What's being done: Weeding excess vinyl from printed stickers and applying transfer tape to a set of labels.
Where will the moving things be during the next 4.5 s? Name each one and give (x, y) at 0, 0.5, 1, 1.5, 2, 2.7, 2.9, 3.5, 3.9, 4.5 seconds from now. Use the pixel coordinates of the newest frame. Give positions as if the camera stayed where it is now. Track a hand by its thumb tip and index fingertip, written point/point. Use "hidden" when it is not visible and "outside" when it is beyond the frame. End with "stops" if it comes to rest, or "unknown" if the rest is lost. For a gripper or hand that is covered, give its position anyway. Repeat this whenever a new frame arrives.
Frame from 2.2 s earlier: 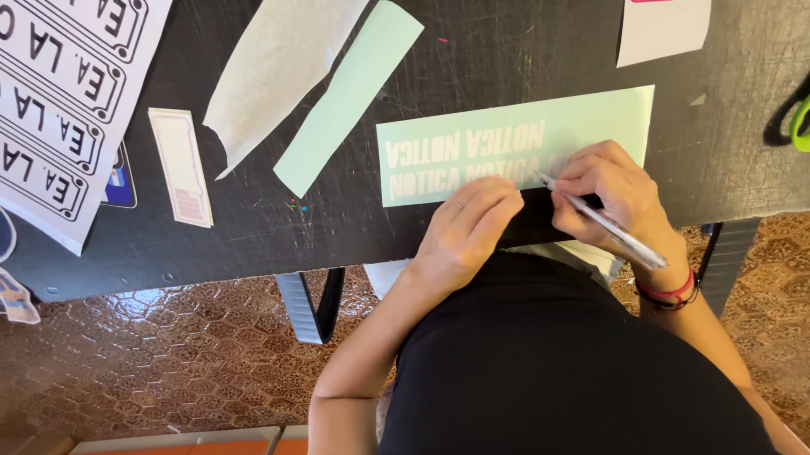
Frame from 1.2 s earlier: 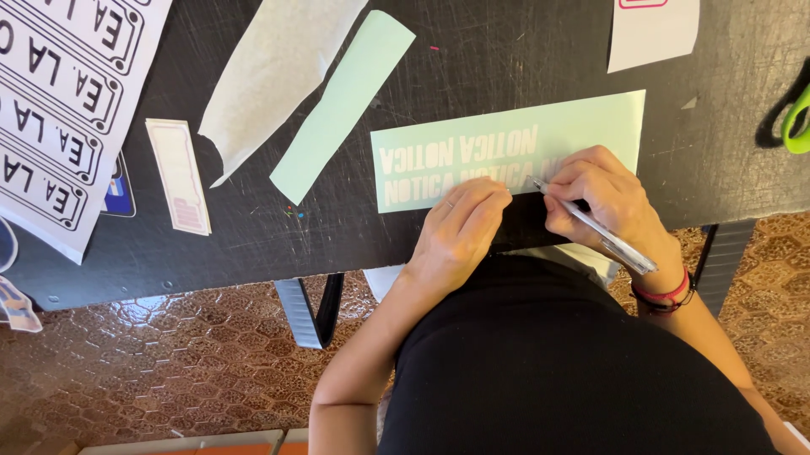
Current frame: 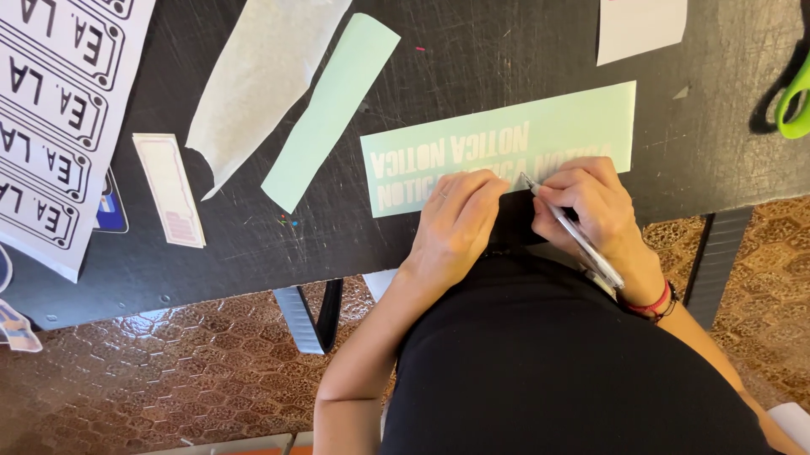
white weeding pen: (572, 231) (573, 230) (576, 219) (631, 243) (746, 214) (703, 222) (654, 231) (629, 254) (701, 261) (740, 138)
left hand: (493, 185)/(505, 183) (513, 190)/(520, 166) (507, 180)/(516, 151) (481, 184)/(483, 180) (377, 192)/(391, 201) (436, 205)/(439, 201) (467, 204)/(477, 207) (452, 207)/(454, 203) (353, 219)/(362, 214) (565, 220)/(564, 224)
right hand: (533, 193)/(545, 195) (532, 195)/(546, 194) (540, 185)/(549, 177) (602, 201)/(604, 213) (749, 167)/(739, 175) (689, 173)/(679, 180) (620, 193)/(640, 198) (598, 215)/(603, 220) (665, 235)/(686, 227) (720, 121)/(687, 137)

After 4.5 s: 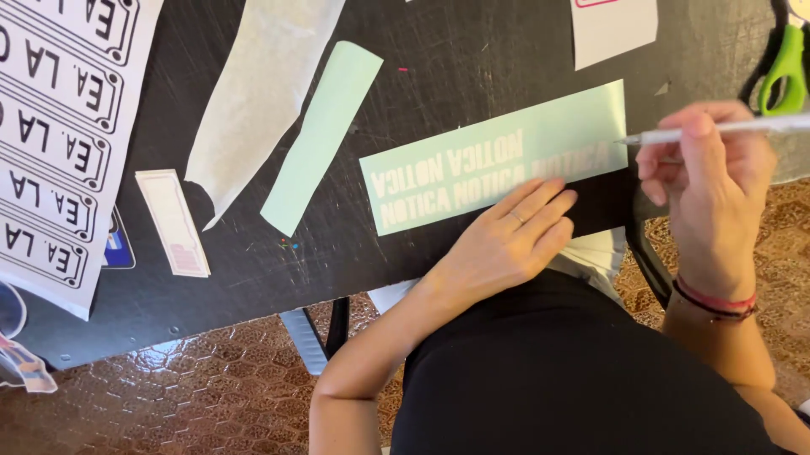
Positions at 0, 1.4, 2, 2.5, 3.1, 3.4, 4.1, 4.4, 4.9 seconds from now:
white weeding pen: (721, 129) (722, 95) (726, 97) (782, 107) (783, 133) (764, 136) (674, 185) (496, 247) (499, 241)
left hand: (558, 222)/(558, 227) (570, 217)/(572, 220) (483, 214)/(481, 210) (415, 212)/(416, 201) (393, 239)/(398, 235) (401, 256)/(408, 251) (391, 281)/(386, 261) (449, 256)/(433, 229) (445, 240)/(434, 221)
right hand: (700, 114)/(670, 132) (700, 89)/(667, 111) (725, 74)/(689, 104) outside/(804, 129) (806, 131)/(804, 141) (803, 125)/(785, 146) (639, 147)/(631, 172) (457, 231)/(464, 220) (459, 220)/(470, 217)

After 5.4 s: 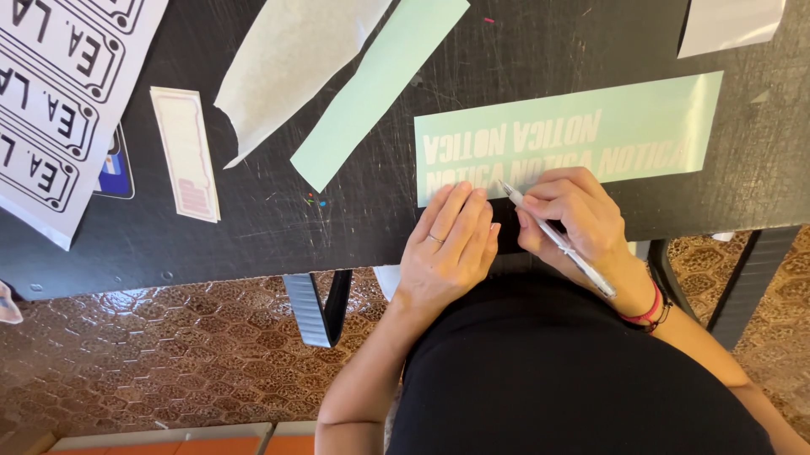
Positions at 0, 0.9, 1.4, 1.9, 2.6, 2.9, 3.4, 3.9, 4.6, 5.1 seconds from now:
white weeding pen: (557, 239) (555, 237) (560, 233) (613, 248) (541, 258) (541, 258) (537, 258) (542, 259) (539, 245) (592, 254)
mint green vinyl sheet with NOTICA lettering: (564, 142) (565, 140) (564, 144) (592, 151) (592, 151) (592, 149) (593, 147) (593, 148) (590, 149) (589, 165)
left hand: (497, 222)/(489, 203) (495, 211)/(487, 172) (477, 197)/(487, 163) (453, 212)/(446, 212) (484, 235)/(482, 228) (486, 239)/(480, 226) (488, 240)/(481, 225) (486, 240)/(479, 226) (456, 211)/(469, 194) (460, 197)/(461, 210)
right hand: (518, 205)/(528, 205) (515, 204)/(526, 209) (526, 205)/(529, 196) (565, 224)/(564, 209) (492, 225)/(508, 232) (494, 223)/(507, 230) (491, 222)/(509, 234) (491, 225)/(508, 231) (496, 217)/(501, 210) (528, 222)/(538, 218)

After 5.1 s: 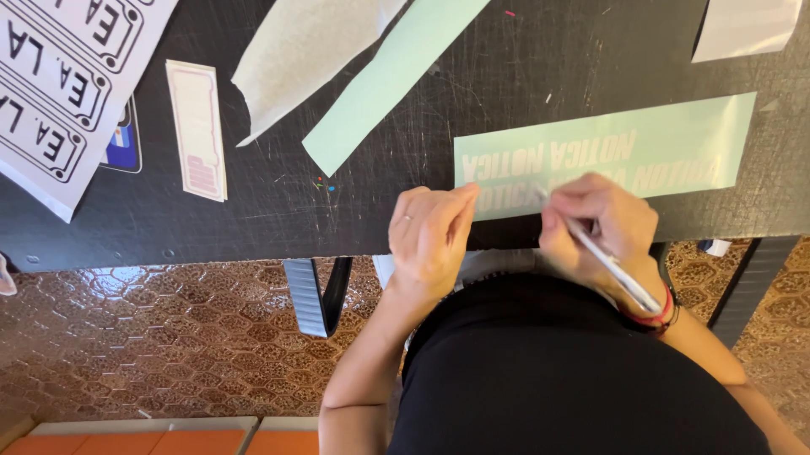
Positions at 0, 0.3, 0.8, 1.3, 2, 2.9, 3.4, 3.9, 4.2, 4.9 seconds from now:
white weeding pen: (597, 250) (585, 238) (572, 234) (577, 236) (575, 232) (632, 204) (613, 215) (543, 236) (536, 222) (539, 221)
left hand: (470, 185)/(472, 197) (497, 185)/(494, 190) (492, 183)/(497, 180) (493, 182)/(497, 180) (508, 189)/(523, 157) (517, 188)/(537, 164) (495, 188)/(490, 153) (468, 211)/(472, 215) (472, 206)/(477, 209) (472, 204)/(476, 209)
right hand: (535, 216)/(545, 213) (533, 192)/(545, 200) (533, 185)/(542, 199) (535, 184)/(547, 198) (531, 185)/(543, 194) (590, 162)/(591, 167) (557, 173)/(566, 175) (495, 197)/(505, 191) (487, 187)/(499, 184) (486, 190)/(501, 187)

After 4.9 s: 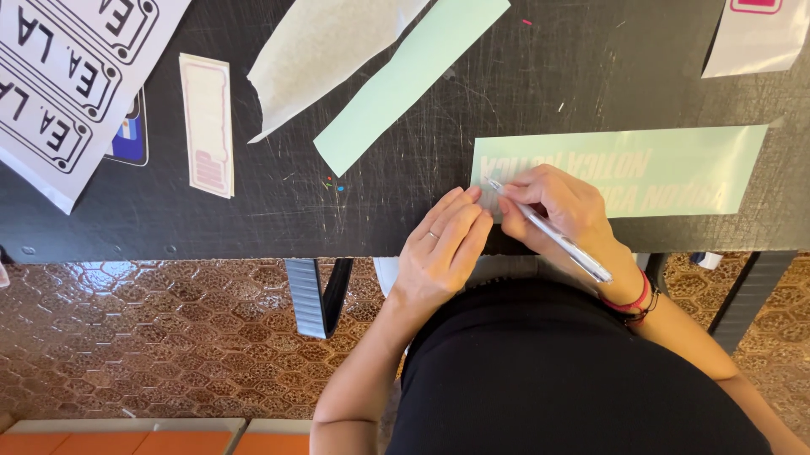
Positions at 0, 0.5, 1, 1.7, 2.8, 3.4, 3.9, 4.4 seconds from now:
left hand: (486, 210)/(489, 215) (489, 204)/(482, 182) (476, 202)/(473, 186) (486, 200)/(478, 179) (502, 235)/(465, 179) (471, 209)/(461, 177) (460, 195)/(462, 154) (463, 198)/(466, 158)

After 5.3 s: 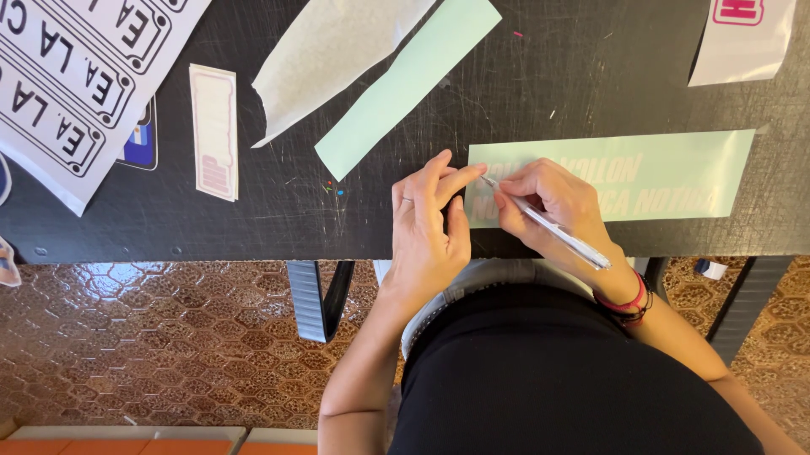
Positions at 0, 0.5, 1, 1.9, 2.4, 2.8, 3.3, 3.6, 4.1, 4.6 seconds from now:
white weeding pen: (545, 221) (546, 214) (573, 219) (576, 212) (570, 213) (567, 212) (576, 216) (582, 219) (654, 276) (751, 227)
mint green vinyl sheet with NOTICA lettering: (605, 179) (604, 180) (603, 181) (600, 197) (601, 195) (603, 187) (610, 192) (611, 190) (610, 181) (616, 177)
left hand: (454, 197)/(455, 155) (459, 195)/(458, 151) (467, 203)/(458, 183) (465, 223)/(444, 192) (466, 214)/(452, 190) (453, 197)/(442, 189) (481, 212)/(492, 197) (482, 200)/(489, 169) (478, 201)/(475, 189) (502, 190)/(505, 182)
right hand: (495, 197)/(507, 191) (501, 188)/(509, 182) (512, 187)/(525, 191) (511, 186)/(520, 195) (512, 185)/(522, 188) (506, 185)/(519, 181) (509, 187)/(522, 188) (512, 196)/(521, 197) (611, 231)/(601, 236) (728, 172)/(733, 179)

